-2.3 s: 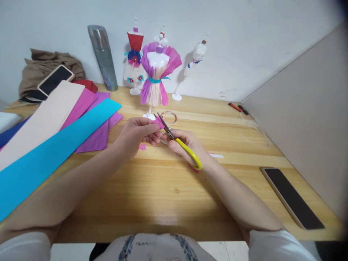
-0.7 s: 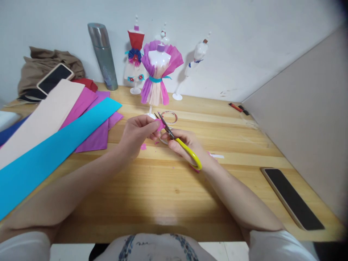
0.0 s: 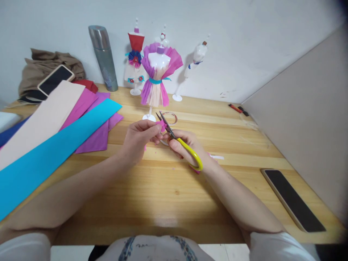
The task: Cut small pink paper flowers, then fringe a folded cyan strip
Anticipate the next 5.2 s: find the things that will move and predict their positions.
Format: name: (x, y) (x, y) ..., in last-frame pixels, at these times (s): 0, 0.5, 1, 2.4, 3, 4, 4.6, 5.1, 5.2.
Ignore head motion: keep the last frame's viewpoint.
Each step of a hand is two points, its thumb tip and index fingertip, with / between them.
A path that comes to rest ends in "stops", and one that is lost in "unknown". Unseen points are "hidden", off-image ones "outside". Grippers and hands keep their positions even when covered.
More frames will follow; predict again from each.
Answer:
scissors with yellow and red handles: (178, 140) (178, 139) (177, 140) (158, 170) stops
small pink paper flower: (162, 125) (162, 125) (162, 126) (169, 135) (169, 135) (168, 137) (169, 132) stops
left hand: (165, 126)/(162, 130) (165, 126)/(164, 130) (166, 126)/(164, 131) (171, 135)/(167, 138) (170, 136)/(169, 138) (172, 138)/(168, 143) (176, 142)/(172, 137) (170, 141)/(167, 139) (169, 141)/(168, 140)
right hand: (167, 141)/(162, 144) (170, 139)/(162, 143) (169, 138)/(164, 147) (166, 139)/(170, 138) (168, 141)/(170, 139) (166, 139)/(172, 141) (168, 132)/(173, 137) (170, 135)/(172, 130) (170, 134)/(172, 131)

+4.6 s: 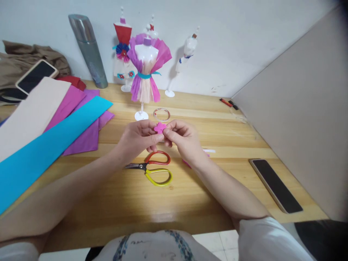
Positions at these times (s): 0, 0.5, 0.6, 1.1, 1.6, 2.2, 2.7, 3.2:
small pink paper flower: (160, 128) (159, 130) (159, 130) (160, 134) (160, 133) (159, 139) (162, 131) (159, 136)
left hand: (167, 138)/(163, 133) (160, 138)/(158, 136) (160, 138)/(159, 137) (158, 139)/(157, 139) (159, 140)/(157, 140) (158, 144)/(156, 146) (160, 131)/(157, 135) (161, 137)/(157, 141)
right hand: (158, 129)/(164, 134) (160, 132)/(163, 127) (160, 131)/(163, 127) (159, 132)/(164, 136) (161, 130)/(162, 130) (159, 137)/(162, 140) (163, 126)/(168, 130) (164, 124)/(165, 133)

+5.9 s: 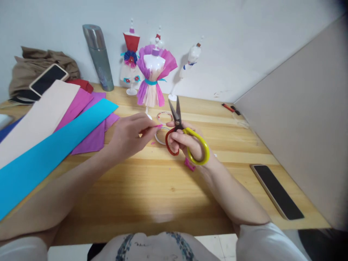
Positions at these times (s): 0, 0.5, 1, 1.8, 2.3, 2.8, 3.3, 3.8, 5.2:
scissors with yellow and red handles: (183, 133) (182, 136) (188, 133) (186, 136) (188, 134) (180, 140) (175, 145) stops
small pink paper flower: (159, 126) (167, 143) (167, 138) (165, 135) (160, 131) (156, 129) stops
left hand: (156, 127)/(153, 134) (159, 146)/(159, 154) (153, 135)/(159, 134) (173, 141)/(166, 141) (168, 133)/(162, 134) (161, 133)/(160, 134) (161, 135)/(160, 137) (162, 135)/(160, 137) (164, 131)/(161, 135)
right hand: (169, 133)/(166, 125) (167, 138)/(163, 129) (167, 138)/(173, 125) (163, 138)/(172, 125) (178, 139)/(173, 132) unknown

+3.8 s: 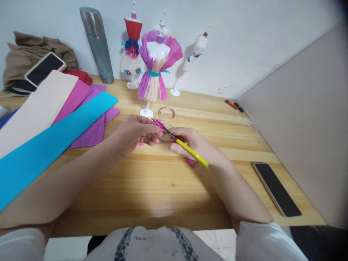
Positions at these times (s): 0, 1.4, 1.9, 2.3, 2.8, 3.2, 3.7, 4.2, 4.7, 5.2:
scissors with yellow and red handles: (177, 141) (179, 138) (179, 138) (179, 137) (178, 136) (174, 136) (172, 138) stops

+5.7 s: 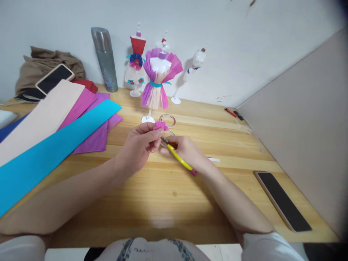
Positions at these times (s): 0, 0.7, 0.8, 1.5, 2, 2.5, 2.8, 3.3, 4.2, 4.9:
scissors with yellow and red handles: (172, 149) (157, 168) (157, 168) (157, 168) (157, 168) (157, 168) (157, 168) (157, 168) (157, 168) (153, 168)
small pink paper flower: (161, 126) (168, 136) (168, 136) (169, 138) (167, 141) (167, 142) (167, 139) (169, 140) (166, 145) (162, 138)
left hand: (169, 131)/(161, 134) (173, 141)/(167, 146) (172, 141)/(168, 144) (175, 143)/(168, 146) (170, 124)/(165, 148) (175, 147)/(168, 151) (174, 144)/(166, 151) (176, 147)/(166, 156) (170, 151)/(168, 151) (166, 138)/(161, 142)
right hand: (155, 152)/(162, 153) (158, 162)/(153, 160) (164, 145)/(162, 149) (170, 141)/(175, 146) (174, 144)/(170, 147) (171, 144)/(166, 148) (177, 133)/(174, 137) (169, 142)/(175, 145) (168, 150)/(174, 153) (162, 173)/(148, 161)

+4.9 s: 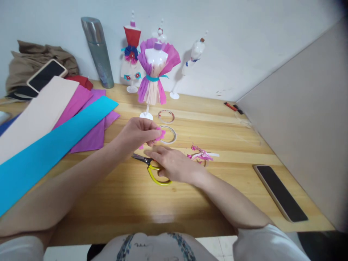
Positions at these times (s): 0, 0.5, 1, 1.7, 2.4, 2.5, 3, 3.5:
scissors with yellow and red handles: (152, 165) (175, 131) (173, 141) (170, 142) (170, 141) stops
small pink paper flower: (160, 134) (158, 123) (158, 125) (158, 127) stops
left hand: (164, 135)/(159, 138) (162, 121)/(158, 126) (163, 122)/(158, 130) (159, 126)/(158, 132) (162, 126)/(159, 132) (163, 126)/(159, 132) (163, 125)/(159, 130) (164, 124)/(157, 132)
right hand: (161, 169)/(147, 158) (172, 145)/(163, 129) (175, 155)/(165, 140) (161, 157)/(157, 133) (158, 155)/(158, 134) (157, 153)/(159, 135) (155, 151)/(158, 137) (158, 153)/(157, 140)

